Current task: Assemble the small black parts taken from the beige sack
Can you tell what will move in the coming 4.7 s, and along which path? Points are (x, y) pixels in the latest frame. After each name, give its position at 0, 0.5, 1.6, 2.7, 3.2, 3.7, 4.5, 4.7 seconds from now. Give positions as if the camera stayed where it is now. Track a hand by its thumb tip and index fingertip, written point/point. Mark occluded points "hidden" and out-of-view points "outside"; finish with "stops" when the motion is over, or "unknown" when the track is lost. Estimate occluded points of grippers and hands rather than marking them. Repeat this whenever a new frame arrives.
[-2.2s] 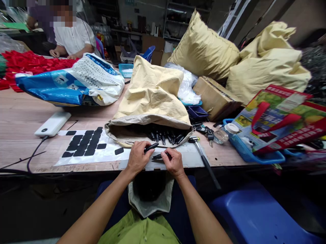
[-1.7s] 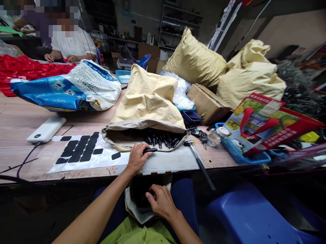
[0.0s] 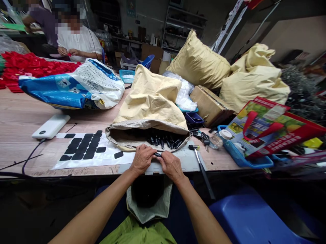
small hammer with yellow tip and black grip: (202, 169) (202, 169) (203, 168) (170, 169) (207, 164) (200, 157) stops
left hand: (155, 156)/(157, 154) (153, 155)/(157, 153) (157, 159)/(156, 153) (157, 159)/(156, 155) (156, 159)/(156, 155) (156, 158)/(156, 155) (157, 194)/(157, 191) (146, 139)/(141, 140)
right hand: (158, 157)/(160, 160) (157, 157)/(158, 158) (199, 161)/(202, 159) (169, 167)/(165, 156) (204, 161)/(204, 153) (197, 149)/(196, 144) stops

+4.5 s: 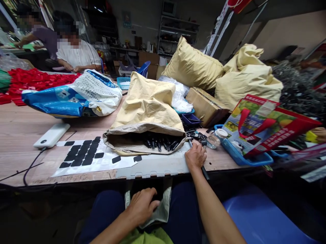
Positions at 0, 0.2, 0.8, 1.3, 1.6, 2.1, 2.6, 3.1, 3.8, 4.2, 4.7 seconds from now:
small hammer with yellow tip and black grip: (197, 157) (197, 157) (196, 157) (196, 156) (196, 157) (198, 157) (196, 157) (200, 155) (169, 177) (184, 169) (198, 157)
small black plastic part: hidden hidden hidden hidden hidden (135, 145) (155, 161) stops
left hand: (156, 196)/(156, 193) (142, 142)/(138, 143) (157, 148)/(153, 140) (171, 162)/(171, 156) (131, 138)/(126, 144) (134, 150)/(138, 140) (156, 163)/(160, 153) (157, 162)/(156, 159) stops
right hand: (192, 148)/(193, 144) (192, 148)/(193, 144) (192, 148)/(193, 145) (192, 148)/(193, 145) (192, 148)/(193, 145) (192, 148)/(193, 145) (192, 148)/(192, 145) (196, 150)/(195, 147) (167, 171)/(161, 161) (181, 165)/(178, 156) (193, 149)/(193, 144)

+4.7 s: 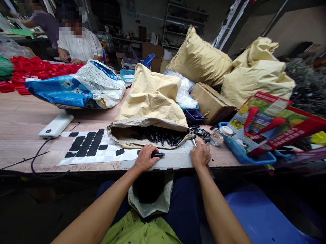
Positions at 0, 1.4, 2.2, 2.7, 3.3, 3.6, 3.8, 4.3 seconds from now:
small hammer with yellow tip and black grip: (201, 154) (201, 156) (201, 156) (201, 156) (201, 155) (205, 153) (204, 157) (169, 170)
right hand: (197, 146)/(196, 141) (196, 147)/(196, 142) (196, 147)/(196, 142) (196, 146)/(196, 142) (196, 146)/(196, 142) (202, 146)/(201, 142) (201, 151)/(199, 146) (168, 164)/(164, 154)

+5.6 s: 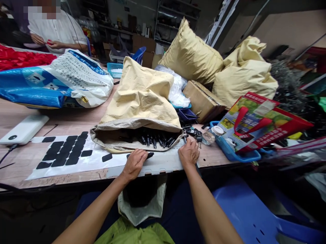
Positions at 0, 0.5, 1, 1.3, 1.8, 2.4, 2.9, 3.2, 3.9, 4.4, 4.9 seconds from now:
small hammer with yellow tip and black grip: (191, 153) (191, 152) (190, 152) (190, 150) (191, 154) (193, 154) (163, 171) (166, 170) (191, 160) (193, 162) (193, 162)
small black plastic part: (148, 156) (172, 156) hidden hidden hidden hidden hidden hidden hidden hidden hidden
left hand: (147, 154)/(148, 159) (172, 152)/(178, 163) (150, 202)/(148, 192) (136, 147)/(139, 146) (150, 157)/(150, 153) (152, 159)/(150, 155) (151, 159)/(149, 156) (151, 159)/(150, 156) (150, 150)/(147, 158) (152, 156)/(152, 154) (152, 155)/(153, 153)
right hand: (186, 145)/(187, 140) (185, 145)/(187, 140) (186, 145)/(187, 139) (185, 145)/(187, 139) (185, 145)/(187, 140) (188, 148)/(187, 143) (160, 164)/(156, 155) (163, 164)/(159, 154) (179, 151)/(178, 143) (154, 155)/(153, 153) (154, 156)/(156, 151)

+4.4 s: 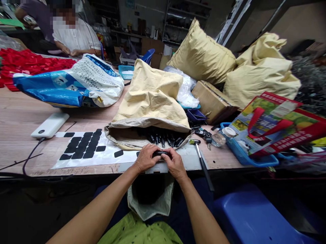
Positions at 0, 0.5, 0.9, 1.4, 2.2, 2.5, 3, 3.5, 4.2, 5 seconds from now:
right hand: (163, 154)/(162, 152) (163, 155)/(165, 150) (163, 153)/(164, 154) (163, 155)/(164, 156) (163, 155)/(163, 154) (163, 152)/(162, 155) (161, 153)/(163, 159) (162, 153)/(162, 157) (162, 153)/(161, 156) (160, 157)/(161, 161)

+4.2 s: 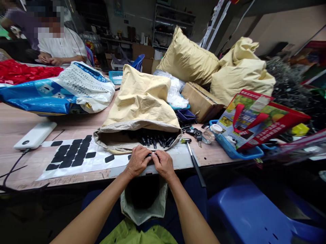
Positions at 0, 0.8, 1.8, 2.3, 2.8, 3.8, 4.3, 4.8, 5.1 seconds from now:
right hand: (153, 154)/(153, 157) (151, 158)/(153, 162) (151, 161)/(156, 163) (151, 158)/(153, 161) (159, 152)/(155, 159) (154, 155)/(153, 160) (160, 151)/(152, 154) (153, 161)/(151, 155) (153, 160)/(152, 156)

